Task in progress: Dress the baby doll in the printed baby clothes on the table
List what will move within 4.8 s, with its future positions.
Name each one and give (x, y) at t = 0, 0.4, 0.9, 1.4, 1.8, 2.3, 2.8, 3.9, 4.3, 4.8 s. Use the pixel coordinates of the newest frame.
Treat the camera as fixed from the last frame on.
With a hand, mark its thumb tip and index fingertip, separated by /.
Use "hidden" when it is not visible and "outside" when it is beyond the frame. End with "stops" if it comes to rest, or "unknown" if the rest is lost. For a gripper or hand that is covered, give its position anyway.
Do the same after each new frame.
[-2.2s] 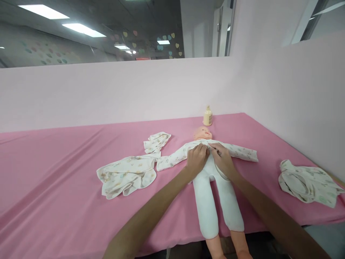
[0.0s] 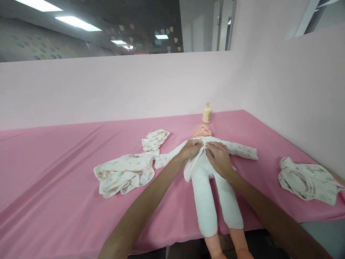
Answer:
left hand: (205, 143)/(200, 149) (207, 149)/(202, 151) (195, 156)/(193, 159) (198, 160)/(201, 157) (200, 160)/(203, 158) (203, 159)/(204, 161) (202, 161)/(203, 165) (206, 157)/(202, 164) (204, 157)/(202, 163) (205, 154)/(202, 161)
right hand: (208, 149)/(204, 147) (205, 152)/(206, 143) (217, 162)/(211, 164) (213, 159)/(208, 156) (216, 159)/(212, 160) (214, 158)/(211, 162) (212, 160)/(209, 163) (212, 161)/(206, 163) (210, 162)/(206, 159) (211, 162)/(205, 159)

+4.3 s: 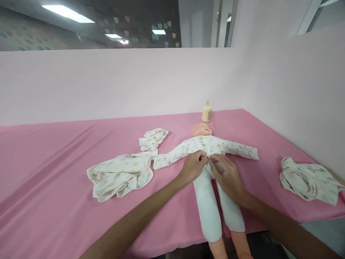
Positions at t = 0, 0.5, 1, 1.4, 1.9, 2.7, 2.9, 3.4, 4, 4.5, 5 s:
printed long-sleeved baby shirt: (206, 147) (206, 147) (206, 146) (207, 147) (203, 148) (206, 140) (209, 140) (216, 139) stops
printed baby pants: (309, 181) (309, 181) (309, 181) (309, 181) (309, 181) (309, 181) (309, 181) (301, 182) (304, 182) (272, 143) (240, 146)
left hand: (205, 158)/(204, 164) (206, 154)/(203, 162) (210, 166)/(209, 162) (193, 170)/(192, 169) (186, 158)/(186, 161) (187, 140)/(187, 140) (186, 144)/(184, 146) (194, 149)/(189, 155) (202, 164)/(193, 170) (222, 161)/(219, 139) (200, 134)/(199, 136)
right hand: (212, 163)/(208, 160) (213, 163)/(207, 160) (211, 166)/(207, 156) (220, 168)/(209, 161) (222, 160)/(221, 161) (222, 142)/(223, 144) (243, 148)/(243, 148) (296, 164)/(295, 170) (289, 178)/(291, 178) (286, 117)/(297, 132) (264, 109)/(264, 124)

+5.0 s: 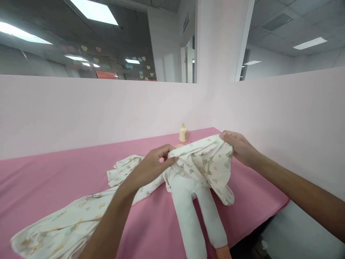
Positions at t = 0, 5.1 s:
printed baby pants: (208, 164) (235, 194)
left hand: (178, 158)/(177, 160) (230, 212)/(231, 193)

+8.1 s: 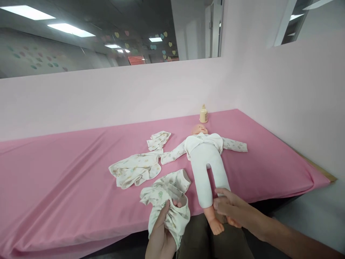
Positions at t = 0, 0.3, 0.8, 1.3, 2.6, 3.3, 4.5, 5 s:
printed baby pants: (168, 201) (171, 216) (175, 225) (191, 226) (194, 217) (196, 215) (193, 200) (193, 190)
left hand: (173, 202)/(172, 199) (169, 209)/(167, 209) (173, 216)/(173, 211) (196, 214)/(198, 206) (200, 222)/(196, 199) (205, 234)/(202, 220) (198, 228)/(192, 211) (203, 216)/(190, 197)
right hand: (215, 203)/(214, 193) (214, 195)/(211, 193) (211, 193)/(207, 195) (199, 206)/(198, 192) unknown

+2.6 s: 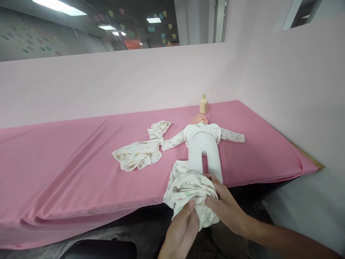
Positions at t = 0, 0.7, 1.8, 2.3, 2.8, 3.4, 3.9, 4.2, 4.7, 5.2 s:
printed baby pants: (190, 193) (191, 192) (189, 180) (190, 172) (188, 168) (187, 166) (193, 172) (200, 175) (195, 177) (187, 176)
left hand: (195, 196)/(192, 179) (199, 206)/(197, 195) (193, 202)/(188, 189) (198, 194)/(187, 178) (181, 177)/(174, 165) (178, 177)/(170, 167) (186, 188)/(177, 177) (182, 185)/(175, 177) (185, 198)/(168, 176) (178, 167)/(175, 169)

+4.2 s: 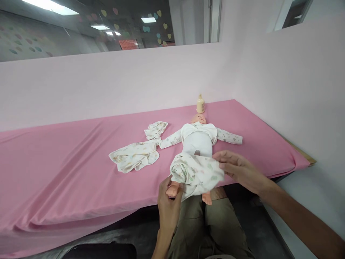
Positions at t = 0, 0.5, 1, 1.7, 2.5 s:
printed baby pants: (196, 173) (191, 176) (184, 175) (177, 172) (206, 195)
left hand: (180, 185)/(172, 177) (183, 197)/(166, 177) (175, 167)/(172, 169) (156, 157)/(155, 153) (177, 173)/(172, 176)
right hand: (217, 166)/(212, 161) (202, 171)/(192, 166) (195, 179)/(189, 164) (202, 170)/(201, 173) (227, 203)/(230, 197)

